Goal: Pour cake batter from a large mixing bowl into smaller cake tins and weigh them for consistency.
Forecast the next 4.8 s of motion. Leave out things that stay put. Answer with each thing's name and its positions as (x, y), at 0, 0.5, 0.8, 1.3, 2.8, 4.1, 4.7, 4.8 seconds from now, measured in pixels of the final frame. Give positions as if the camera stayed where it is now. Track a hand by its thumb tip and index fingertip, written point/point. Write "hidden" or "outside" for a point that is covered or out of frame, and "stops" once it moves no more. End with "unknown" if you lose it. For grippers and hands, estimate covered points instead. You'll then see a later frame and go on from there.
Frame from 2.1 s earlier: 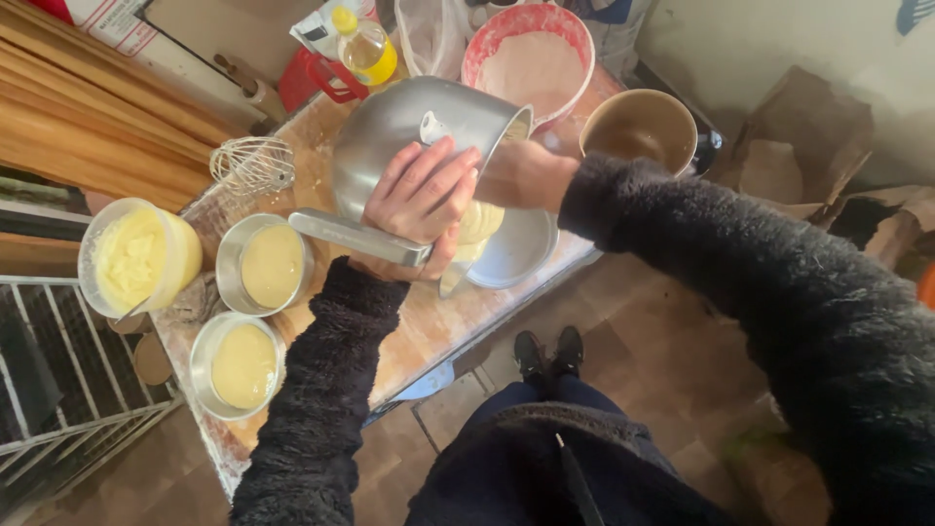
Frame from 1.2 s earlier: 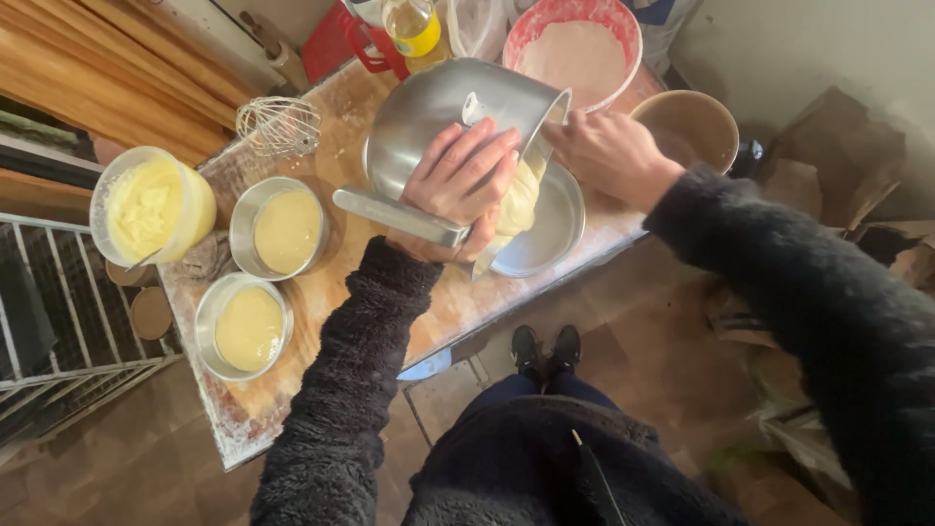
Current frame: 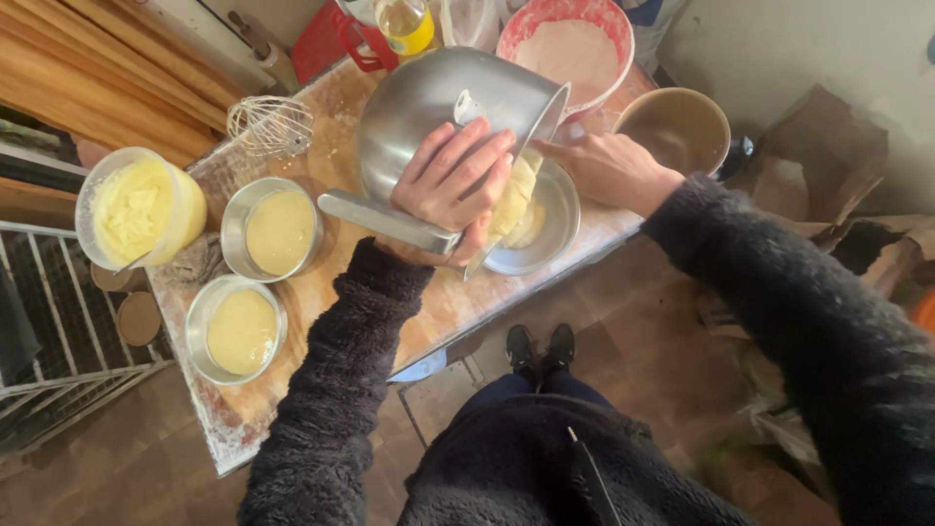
large steel mixing bowl: (456, 137) (457, 143) (451, 135) (451, 131) (381, 151) (278, 244) outside outside
orange spatula with white handle: (552, 187) (547, 203) (553, 135) (537, 189) (561, 205) (444, 174) (27, 285) (36, 286)
left hand: (480, 204)/(503, 162) (475, 204)/(500, 163) (472, 200)/(494, 157) (469, 189)/(496, 151) (316, 191)/(305, 141) (205, 313)/(194, 252) outside outside
right hand: (577, 164)/(530, 136) (625, 183)/(546, 186) (625, 156)/(577, 124) (609, 194)/(555, 178) (612, 230)/(589, 207) (519, 182)/(493, 167) (109, 238)/(30, 262) (96, 231)/(36, 262)

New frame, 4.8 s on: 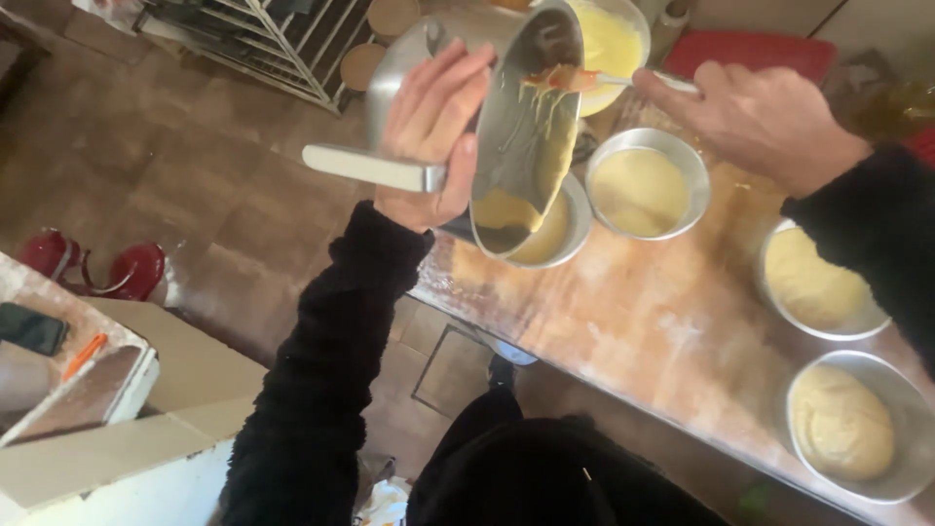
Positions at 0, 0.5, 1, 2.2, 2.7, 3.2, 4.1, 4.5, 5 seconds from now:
large steel mixing bowl: (485, 124) (466, 93) (505, 97) (530, 81) (542, 78) (530, 93) (539, 83) (526, 82) (511, 111)
orange spatula with white handle: (599, 79) (560, 153) (551, 170) hidden (577, 166) (561, 218) (570, 188) (574, 216) (579, 187)
left hand: (468, 130)/(485, 76) (474, 144)/(495, 93) (492, 164)/(515, 122) (513, 165)/(543, 143) (530, 169)/(550, 160) (522, 186)/(545, 165) (538, 173)/(557, 159) (530, 172)/(545, 155) (514, 197)/(536, 168)
right hand: (701, 104)/(642, 72) (624, 191)/(591, 151) (569, 180)/(536, 145) (589, 158)/(585, 135) (608, 183)/(582, 161) (631, 230)/(615, 218) (586, 205)/(584, 199) (634, 234)/(626, 228) (615, 198)/(615, 196)

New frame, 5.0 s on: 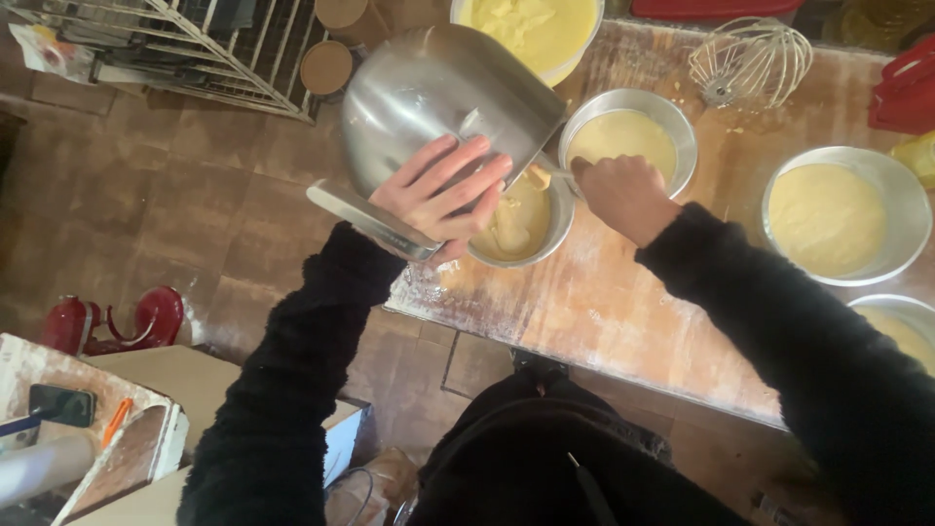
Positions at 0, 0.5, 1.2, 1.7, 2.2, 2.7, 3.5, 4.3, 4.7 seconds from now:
large steel mixing bowl: (450, 126) (470, 110) (352, 159) (496, 286) (624, 319) (639, 310) (640, 300) stops
orange spatula with white handle: (552, 174) (554, 182) (557, 192) (568, 156) (550, 168) (560, 165) (710, 266) (642, 326) (642, 326)
round metal cake tin: (894, 333) (894, 333) (894, 333) (894, 333) (894, 333) (894, 333) (894, 333) (894, 333) outside
left hand: (472, 219)/(489, 184) (507, 203)/(524, 176) (264, 224)/(247, 156) (384, 323)/(388, 264) (517, 316)/(535, 271) (524, 296)/(544, 254) (522, 374)/(527, 355) (779, 373)/(766, 342) (780, 317)/(777, 291)
right hand: (593, 179)/(592, 176) (575, 202)/(578, 197) (595, 199)/(596, 193) (605, 151)/(608, 154) (598, 161)/(599, 155) (608, 153)/(609, 157) (809, 293)/(804, 294) outside outside

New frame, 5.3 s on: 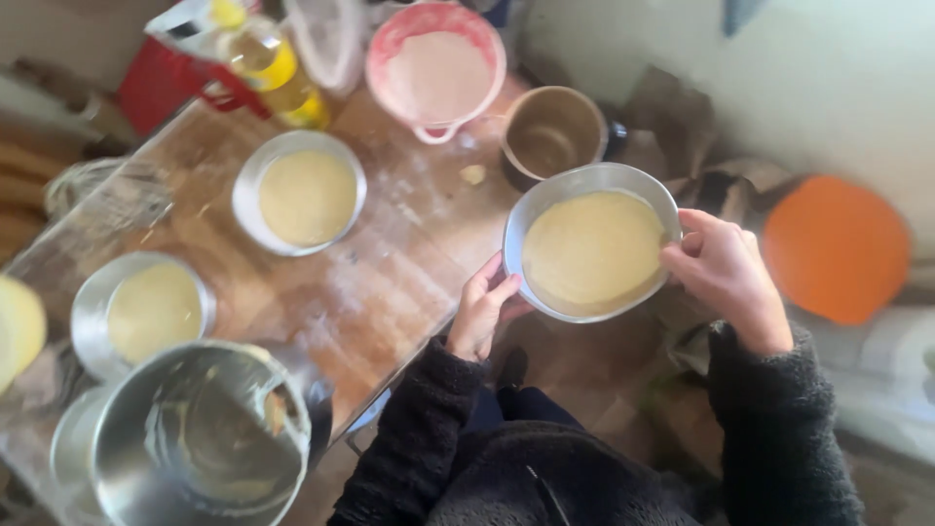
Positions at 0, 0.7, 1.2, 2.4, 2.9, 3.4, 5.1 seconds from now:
round metal cake tin: (592, 243) (831, 267) outside outside outside outside outside
left hand: (519, 275)/(521, 247) (759, 266)/(748, 234) outside outside outside outside outside
right hand: (666, 251)/(673, 213) (897, 304)/(881, 282) outside outside outside outside outside

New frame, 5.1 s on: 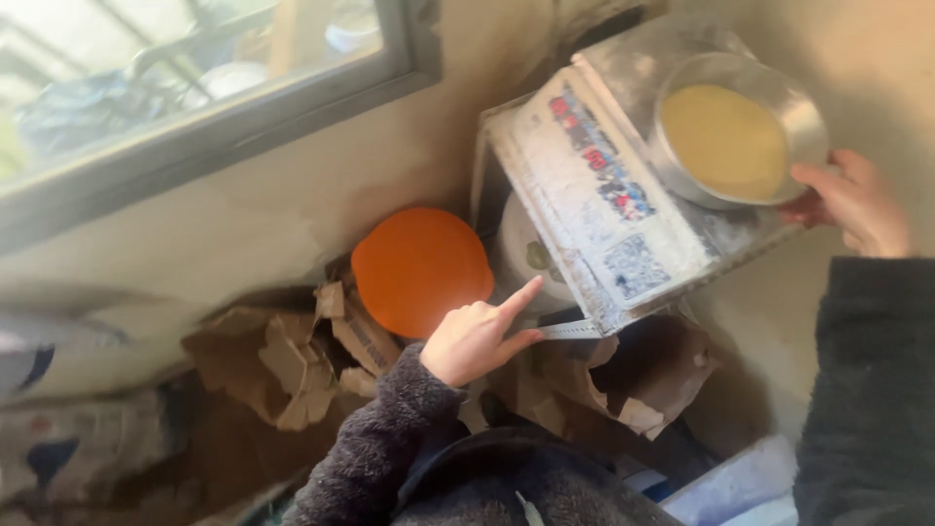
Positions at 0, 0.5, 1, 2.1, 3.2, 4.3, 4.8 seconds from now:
round metal cake tin: (738, 131) (531, 320) outside outside stops
round metal cake tin: outside outside outside outside outside (707, 150) (727, 128)
left hand: (536, 337)/(536, 274) (430, 476)/(387, 430) outside outside outside (650, 232)/(625, 168) (679, 195)/(643, 141)

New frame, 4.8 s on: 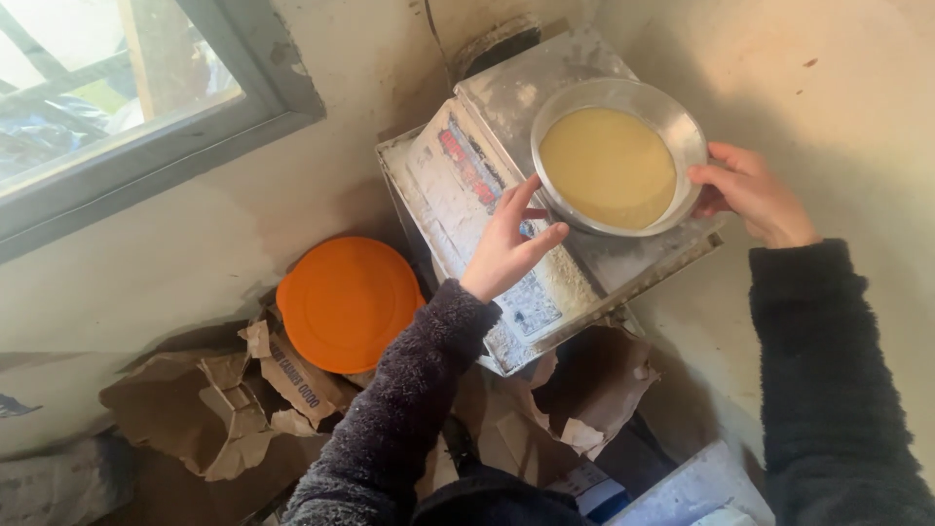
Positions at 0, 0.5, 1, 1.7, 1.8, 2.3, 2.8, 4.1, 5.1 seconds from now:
left hand: (565, 232)/(533, 175) (562, 305)/(556, 259) (551, 328)/(549, 285) outside outside outside outside outside outside
right hand: (695, 170)/(680, 161) (733, 178)/(725, 163) (724, 176)/(719, 158) outside outside outside outside outside outside

